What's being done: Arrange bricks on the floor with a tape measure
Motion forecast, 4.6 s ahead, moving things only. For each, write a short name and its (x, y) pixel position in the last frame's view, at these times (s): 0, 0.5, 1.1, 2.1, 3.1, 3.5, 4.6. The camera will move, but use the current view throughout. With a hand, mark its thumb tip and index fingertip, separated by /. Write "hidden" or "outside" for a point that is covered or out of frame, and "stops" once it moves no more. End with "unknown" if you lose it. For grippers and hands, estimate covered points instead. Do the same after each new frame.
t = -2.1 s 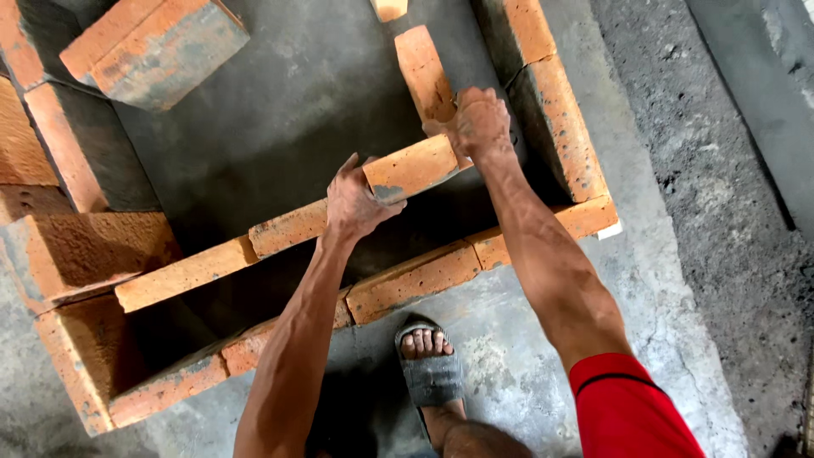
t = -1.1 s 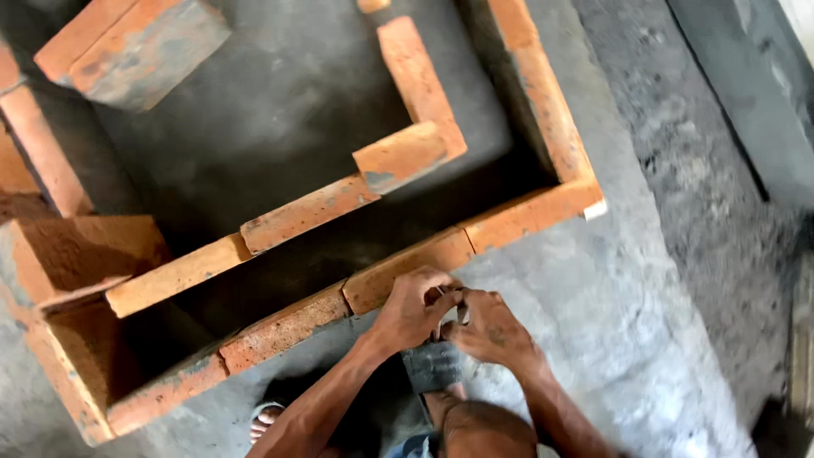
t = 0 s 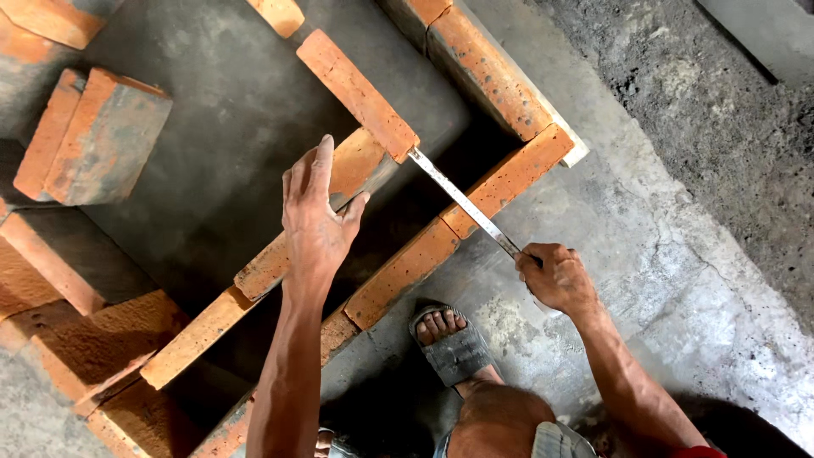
tape measure: (532, 265) (540, 267) (386, 187) (371, 233) hidden hidden hidden
light orange brick: (197, 336) (197, 336) (191, 343) (201, 341) (210, 328) (219, 318) (185, 354)
speckled orange brick: (265, 268) (265, 268) (285, 251) (250, 286) (283, 253) (283, 251) (302, 238)
left hand: (363, 197)/(330, 139) (346, 230)/(265, 162) (307, 267)/(280, 243) (256, 331)/(218, 274) (232, 324)/(230, 290) (242, 313)/(238, 283) (169, 402)/(106, 361)
right hand: (518, 257)/(517, 272) (512, 268)/(521, 276) (371, 197)/(328, 153) (341, 249)/(308, 204) (296, 289)/(263, 268) (294, 291)/(260, 268) (87, 419)/outside

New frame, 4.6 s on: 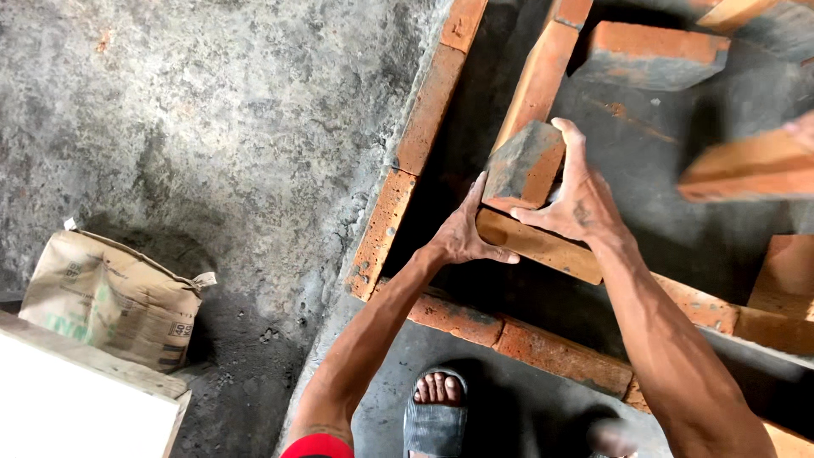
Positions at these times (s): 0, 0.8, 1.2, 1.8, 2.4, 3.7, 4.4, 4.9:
tape measure: hidden hidden (598, 184) (568, 175) (563, 183) (637, 193) outside outside
orange brick with a grey end: (524, 168) (526, 169) (520, 185) stops
orange brick with a dark grey face: (539, 79) (539, 79) (539, 79) (544, 79) (545, 81) (534, 96) stops
left hand: (517, 264)/(486, 169) (503, 257)/(487, 169) (537, 118)/(508, 87) (544, 109)/(537, 64) (545, 96)/(535, 59) (616, 11)/outside (769, 363)/(791, 288) outside
right hand: (511, 211)/(556, 113) (511, 215)/(564, 109) (559, 135)/(595, 109) (523, 132)/(537, 99) (531, 126)/(557, 107) (598, 142)/(627, 141) outside outside

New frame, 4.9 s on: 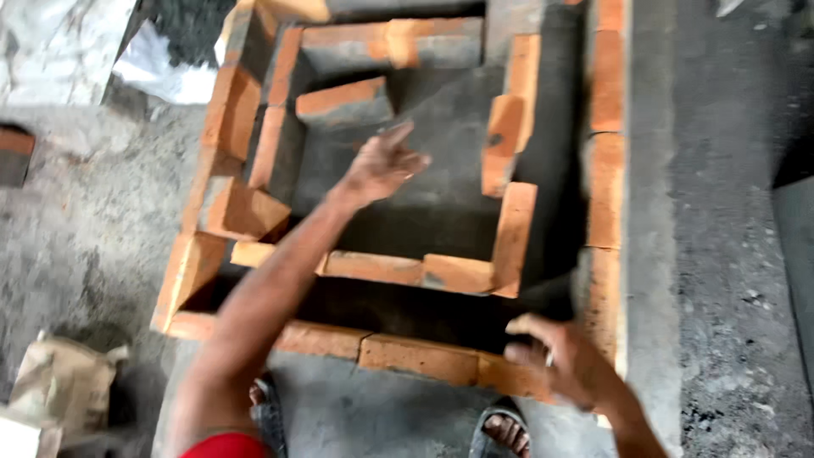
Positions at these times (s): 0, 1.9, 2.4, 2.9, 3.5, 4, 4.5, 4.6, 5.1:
tape measure: (549, 360) hidden hidden (529, 163) (530, 196) (534, 206) (533, 207) (539, 210) (601, 374)
cement-stained orange brick: (501, 144) (320, 32) (251, 14) outside hidden hidden hidden hidden hidden
yellowish orange brick: (523, 76) (523, 76) (523, 76) (525, 91) (525, 126) (523, 131) stops
left hand: (427, 177)/(419, 145) (299, 5)/(253, 15) outside/(191, 2) (321, 125)/(287, 81) (547, 219)/(518, 198) (537, 218)/(513, 195) (539, 220)/(514, 193) (546, 212)/(515, 189) (452, 213)/(439, 183)

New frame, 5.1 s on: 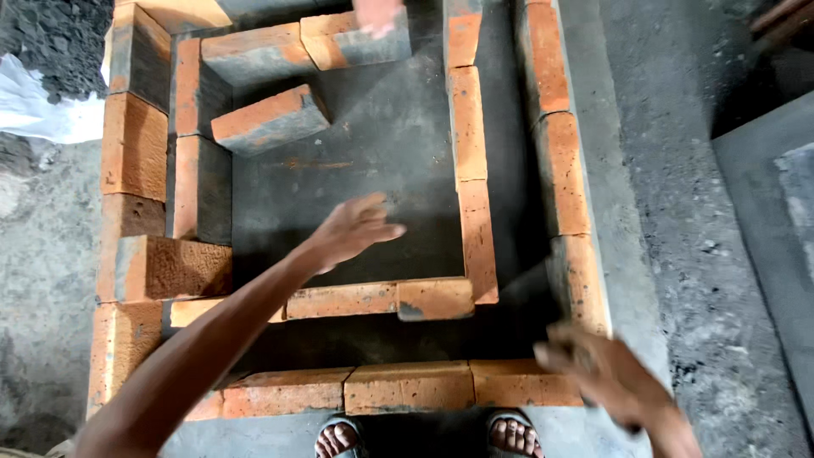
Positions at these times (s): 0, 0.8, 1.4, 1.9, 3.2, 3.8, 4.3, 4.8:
tape measure: (585, 369) outside outside hidden hidden hidden hidden hidden
orange brick with grey sides: (463, 23) (463, 23) (463, 23) (463, 23) (463, 23) (463, 23) (456, 6) (452, 10)
left hand: (404, 230)/(384, 195) (301, 389)/(313, 341) (479, 153)/(424, 126) (502, 121)/(469, 116) (482, 132)/(459, 105) (494, 109)/(431, 86) (472, 15)/(426, 1) (466, 16)/(437, 12)
right hand: (539, 350)/(549, 334) outside/(526, 436) (534, 443)/(535, 436) (563, 437)/(549, 416) (552, 419)/(545, 412) (548, 427)/(546, 414) stops

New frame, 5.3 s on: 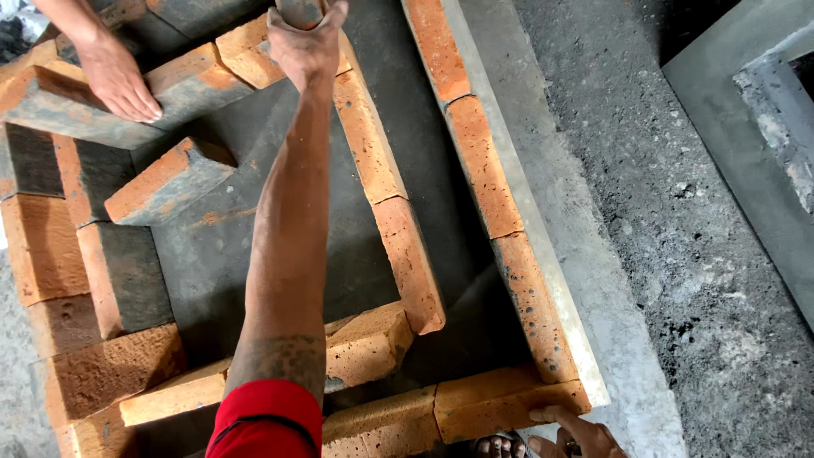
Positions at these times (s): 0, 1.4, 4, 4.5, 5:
tape measure: hidden outside hidden (198, 453) (191, 427)
orange brick with grey sides: (300, 13) (333, 28) stops
red-orange brick with a grey face: (169, 182) (169, 182) (67, 404) outside (114, 446)
left hand: (340, 9)/(299, 13) (383, 152)/(326, 150) (116, 373)/(93, 375) outside/(150, 436) (161, 428)/(152, 402)
right hand: (532, 441)/(530, 422) (534, 455)/(535, 439) unknown

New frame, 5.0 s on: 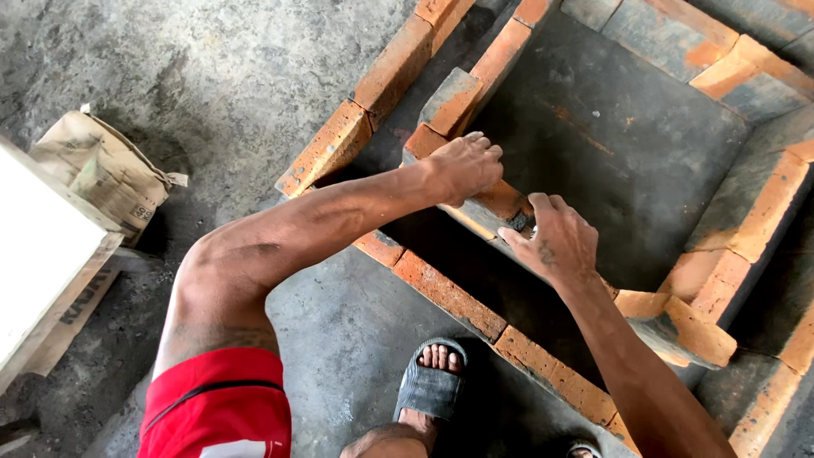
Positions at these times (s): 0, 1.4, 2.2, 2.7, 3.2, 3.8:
tape measure: (527, 229) hidden hidden outside hidden hidden
left hand: (458, 196)/(481, 177) (426, 187)/(416, 157) (433, 191)/(413, 144) (369, 338)/(368, 351) unknown
right hand: (508, 236)/(532, 203) (495, 237)/(514, 223) (588, 382)/(573, 364) outside unknown

